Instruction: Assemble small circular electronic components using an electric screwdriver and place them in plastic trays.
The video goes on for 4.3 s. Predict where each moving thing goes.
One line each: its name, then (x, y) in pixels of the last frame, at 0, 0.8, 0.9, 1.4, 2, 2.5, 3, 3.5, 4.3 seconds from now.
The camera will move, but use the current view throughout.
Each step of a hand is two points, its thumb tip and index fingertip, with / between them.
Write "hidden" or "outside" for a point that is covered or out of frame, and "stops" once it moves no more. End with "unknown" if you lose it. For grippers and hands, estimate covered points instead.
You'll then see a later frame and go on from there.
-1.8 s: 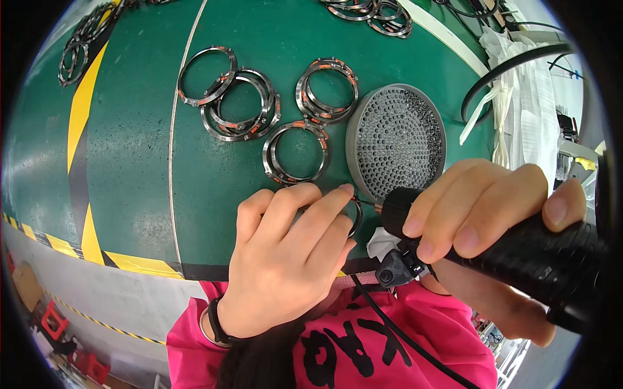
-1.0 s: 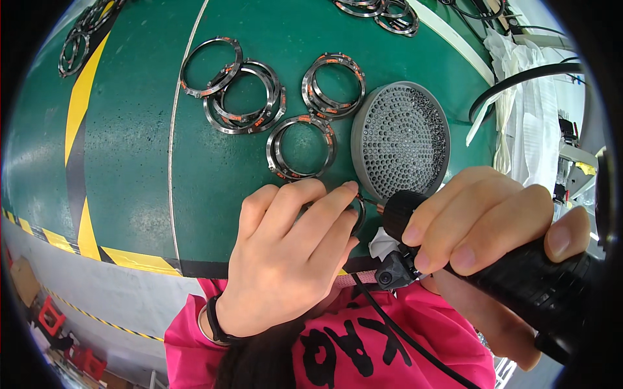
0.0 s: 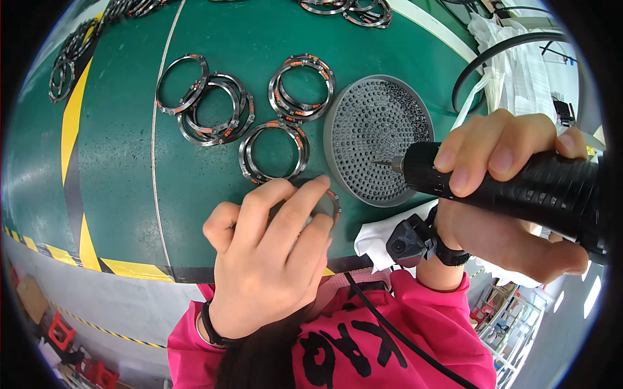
black electric screwdriver: (501, 182) (489, 237) (494, 239) (485, 237) (504, 180) (506, 171) (497, 167) (489, 225) (512, 192)
metal ring with orange marks: (312, 206) (321, 196) (327, 197) (325, 198) (322, 200) (321, 197) (315, 198) (319, 198) (319, 191)
left hand: (315, 238)/(314, 225) (323, 231)/(320, 217) (325, 230)/(322, 216) unknown
right hand: (561, 309)/(585, 173) (548, 338)/(582, 173) (543, 339)/(581, 176) (538, 332)/(573, 164) (551, 313)/(577, 149) (555, 325)/(573, 135) (550, 328)/(576, 141) (539, 353)/(567, 123) (561, 309)/(582, 163)

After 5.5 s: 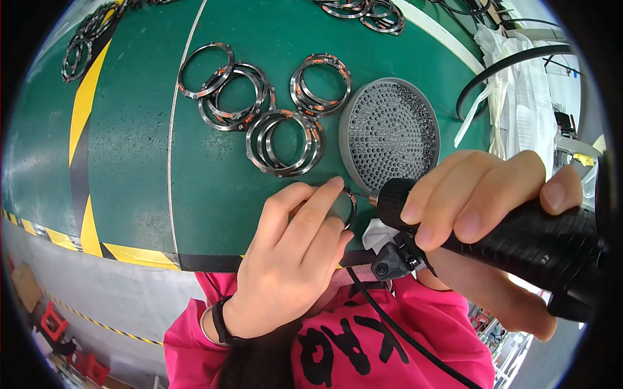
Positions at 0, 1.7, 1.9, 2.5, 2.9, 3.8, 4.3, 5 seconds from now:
black electric screwdriver: (492, 229) (478, 249) (477, 271) (507, 173) (501, 216) (515, 187) (506, 167) (520, 189)
left hand: (336, 237)/(333, 226) (323, 246)/(324, 229) (324, 247)/(325, 217) (332, 241)/(315, 232) (322, 233)/(317, 216) (344, 228)/(326, 214) (332, 230)/(324, 219) (343, 229)/(347, 203)
right hand: (544, 331)/(586, 183) outside/(561, 211) (476, 380)/(550, 204) (558, 300)/(575, 138) (548, 352)/(583, 166) (556, 326)/(583, 164) (561, 292)/(573, 133) (576, 293)/(582, 159)

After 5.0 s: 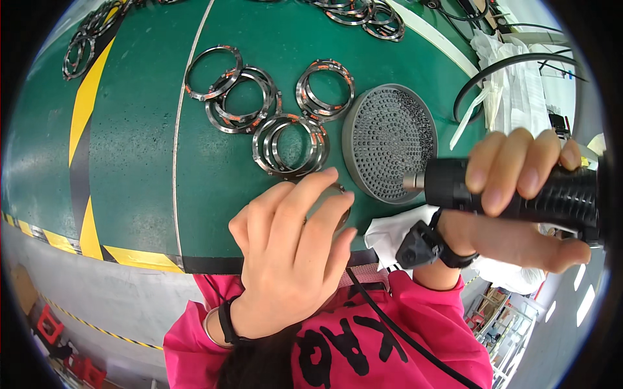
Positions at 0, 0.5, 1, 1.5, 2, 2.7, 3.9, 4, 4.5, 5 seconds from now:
black electric screwdriver: (508, 191) (500, 212) (501, 218) (502, 219) (503, 222) (483, 223) (476, 222) (472, 228) (480, 249) (483, 222)
metal ring with orange marks: (324, 206) (329, 205) (335, 205) (337, 205) (339, 203) (324, 206) stops
left hand: (334, 232)/(337, 207) (345, 235)/(342, 226) (357, 237)/(348, 223) (356, 237)/(349, 226) (358, 239)/(351, 226) (345, 242)/(338, 230) (333, 231)/(322, 218) (332, 231)/(321, 220) (333, 230)/(321, 219) (336, 230)/(333, 216)
right hand: (568, 291)/(571, 161) (576, 272)/(565, 160) (571, 284)/(564, 175) (571, 282)/(564, 176) (570, 287)/(563, 182) (563, 292)/(554, 179) (519, 355)/(535, 153) (517, 350)/(520, 122) (507, 364)/(543, 177) (501, 361)/(547, 190)

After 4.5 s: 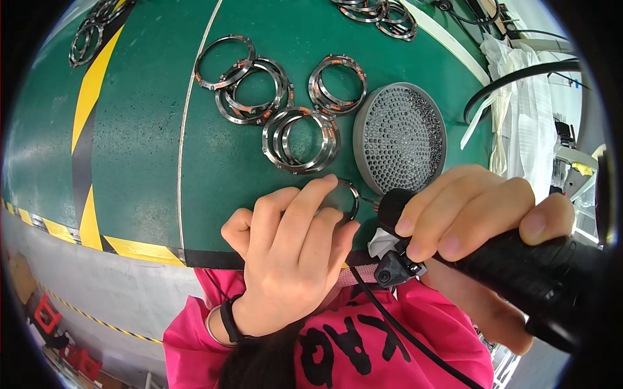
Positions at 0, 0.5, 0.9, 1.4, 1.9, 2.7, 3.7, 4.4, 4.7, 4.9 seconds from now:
black electric screwdriver: (492, 255) (494, 227) (523, 214) (516, 164) (511, 176) (488, 235) (539, 76) (487, 70) (505, 95) (505, 95)
metal ring with orange marks: (331, 202) (330, 203) (328, 203) (325, 204) (321, 205) (322, 202) (309, 211) (213, 94) hidden hidden
large bunch of metal rings: (246, 83) (246, 83) (246, 83) (246, 83) (246, 83) (246, 83) (246, 83) (227, 107) (237, 111) (238, 121)
small stack of metal rings: (337, 86) (337, 86) (337, 86) (337, 86) (337, 86) (337, 86) (337, 86) (337, 86) (313, 100) (304, 102)
left hand: (338, 229)/(325, 217) (340, 230)/(338, 215) (375, 202)/(383, 183) (345, 202)/(344, 191) (317, 233)/(324, 220) (321, 230)/(320, 221) (313, 227)/(300, 220) (221, 92)/(228, 55) (229, 113)/(250, 72) (231, 118)/(254, 89)
right hand: (511, 375)/(560, 180) (505, 372)/(562, 195) (552, 326)/(586, 183) (581, 272)/(577, 135) (562, 296)/(574, 130) (491, 349)/(527, 167) (516, 67)/(521, 79) (440, 87)/(461, 49) (332, 95)/(313, 62) (332, 83)/(316, 69)

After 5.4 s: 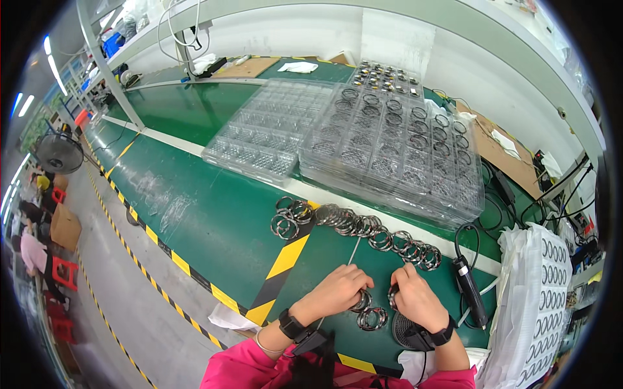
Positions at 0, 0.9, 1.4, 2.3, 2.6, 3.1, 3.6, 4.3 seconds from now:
large bunch of metal rings: (359, 300) (342, 296) (284, 221) (279, 211) (279, 210) (282, 217) (285, 211) (288, 212)
small stack of metal rings: (394, 296) (366, 320) (430, 265) (423, 269) (431, 269) (443, 276) (362, 120) (401, 129)
left hand: (358, 291)/(369, 286) (338, 290)/(351, 285) (276, 217)/(289, 213) (280, 210)/(285, 201) (280, 209)/(284, 201) (274, 214)/(285, 203) (278, 211)/(291, 200) (276, 210)/(288, 198)
right hand: (404, 294)/(397, 286) (373, 315)/(375, 304) (433, 271)/(432, 259) (432, 263)/(432, 249) (437, 265)/(438, 258) (450, 269)/(448, 264) (369, 114)/(362, 108) (407, 120)/(402, 121)

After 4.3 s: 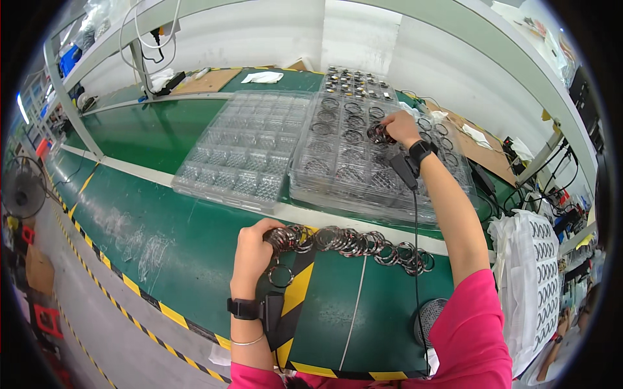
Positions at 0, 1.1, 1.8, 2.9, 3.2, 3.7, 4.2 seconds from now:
large bunch of metal rings: (280, 239) (298, 162) (341, 154) (401, 184) (411, 183) (430, 192) (376, 167)
small stack of metal rings: (382, 134) (398, 145) (383, 154) (438, 169) (451, 176) (455, 196) (435, 194)
left hand: (268, 239)/(279, 225) (285, 156)/(296, 147) (333, 145)/(345, 139) (391, 174)/(402, 169) (406, 177)/(419, 167) (432, 187)/(432, 177) (371, 156)/(382, 150)
right hand: (388, 125)/(382, 126) (404, 142)/(404, 137) (389, 146)/(379, 140) (437, 166)/(431, 159) (452, 172)/(447, 165) (460, 190)/(453, 180) (437, 187)/(435, 182)

